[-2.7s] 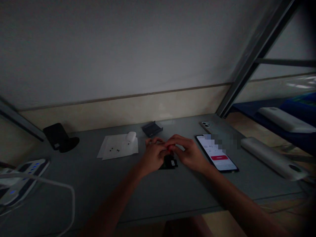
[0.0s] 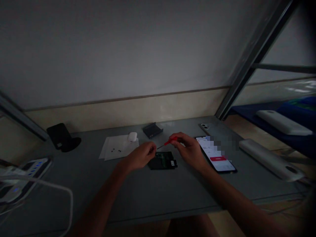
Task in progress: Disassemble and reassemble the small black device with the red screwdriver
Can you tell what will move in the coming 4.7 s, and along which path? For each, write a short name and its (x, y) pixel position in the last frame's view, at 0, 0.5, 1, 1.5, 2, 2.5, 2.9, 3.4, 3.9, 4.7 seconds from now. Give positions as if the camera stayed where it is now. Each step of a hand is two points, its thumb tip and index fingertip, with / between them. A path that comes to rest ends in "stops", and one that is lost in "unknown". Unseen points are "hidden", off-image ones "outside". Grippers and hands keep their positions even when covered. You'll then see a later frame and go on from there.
red screwdriver: (169, 142) (167, 142) (164, 142) (162, 143) (154, 142) (154, 143) (155, 142) (154, 142) (157, 138) (159, 138)
black device body with circuit board: (163, 161) (163, 161) (163, 161) (163, 161) (163, 161) (163, 163) (163, 163) (162, 162) (155, 152) (155, 152)
left hand: (156, 152)/(156, 154) (155, 150)/(157, 152) (155, 152)/(157, 153) (155, 153)/(156, 157) (155, 150)/(155, 149) (159, 153)/(158, 152) (160, 151)/(160, 150) (158, 150)/(158, 151) (117, 152)/(121, 150) (122, 144)/(123, 144)
right hand: (171, 142)/(170, 141) (169, 143)/(168, 143) (164, 143)/(161, 139) (162, 145)/(159, 141) (151, 148)/(153, 147) (153, 146)/(154, 145) (152, 146)/(154, 146) (153, 145)/(153, 146) (155, 139)/(154, 140) (158, 137)/(152, 130)

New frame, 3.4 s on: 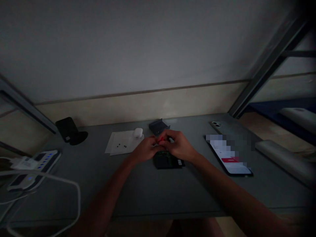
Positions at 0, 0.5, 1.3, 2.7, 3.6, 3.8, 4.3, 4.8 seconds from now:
red screwdriver: (161, 140) (164, 135) (166, 135) hidden hidden hidden hidden hidden
black device body with circuit board: (169, 160) (161, 149) (161, 149) (160, 138) (164, 143) (164, 143) (165, 143) (164, 140)
black device cover: (159, 126) (159, 126) (159, 126) (181, 123) (164, 137) (164, 139) (165, 140) (164, 137)
left hand: (165, 147)/(165, 148) (123, 147)/(126, 145) (127, 139)/(128, 139) (151, 142)/(154, 146) (152, 143)/(155, 148) (152, 144)/(155, 148) (153, 140)/(156, 134) (153, 136)/(154, 129)
right hand: (160, 142)/(160, 143) (162, 136)/(161, 137) (164, 134)/(158, 126) (181, 123)/(190, 119) (172, 136)/(168, 133) (174, 144)/(170, 136) (174, 149)/(168, 138) (172, 145)/(168, 134)

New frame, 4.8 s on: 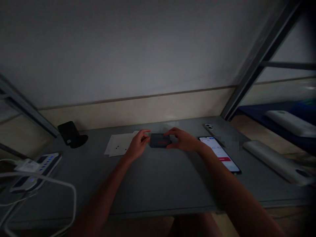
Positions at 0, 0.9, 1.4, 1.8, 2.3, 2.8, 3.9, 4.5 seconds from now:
red screwdriver: hidden hidden hidden (182, 124) (162, 122) (163, 122) (160, 125) (160, 123)
left hand: (150, 138)/(151, 132) (145, 134)/(147, 130) (147, 133)/(147, 132) (149, 137)/(147, 131) (149, 135)/(151, 134) (151, 136)/(152, 137) (149, 131)/(151, 137) (154, 132)/(157, 133)
right hand: (168, 147)/(164, 136) (164, 147)/(163, 135) (171, 134)/(168, 140) (181, 120)/(178, 114) (159, 118)/(157, 115) (165, 118)/(164, 118) (157, 126)/(157, 126) (159, 125)/(158, 119)

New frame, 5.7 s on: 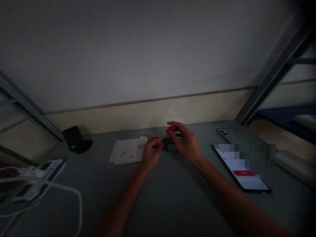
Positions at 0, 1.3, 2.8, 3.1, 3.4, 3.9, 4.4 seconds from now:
red screwdriver: (171, 130) (167, 129) hidden (154, 136) (177, 138) (174, 141) (190, 134)
right hand: (169, 132)/(167, 124) (162, 131)/(160, 126) (138, 145)/(138, 141) (152, 139)/(151, 137) (171, 139)/(171, 140) (168, 142)/(167, 141) (194, 127)/(185, 136)

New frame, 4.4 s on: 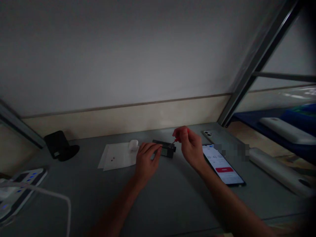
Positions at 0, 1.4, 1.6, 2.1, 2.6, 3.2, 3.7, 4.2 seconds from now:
red screwdriver: (178, 137) (178, 130) stops
left hand: (160, 149)/(163, 147) (172, 147)/(173, 147) stops
right hand: (181, 130)/(173, 138) (174, 132)/(175, 126) (174, 133)/(174, 127) (173, 134)/(173, 128) stops

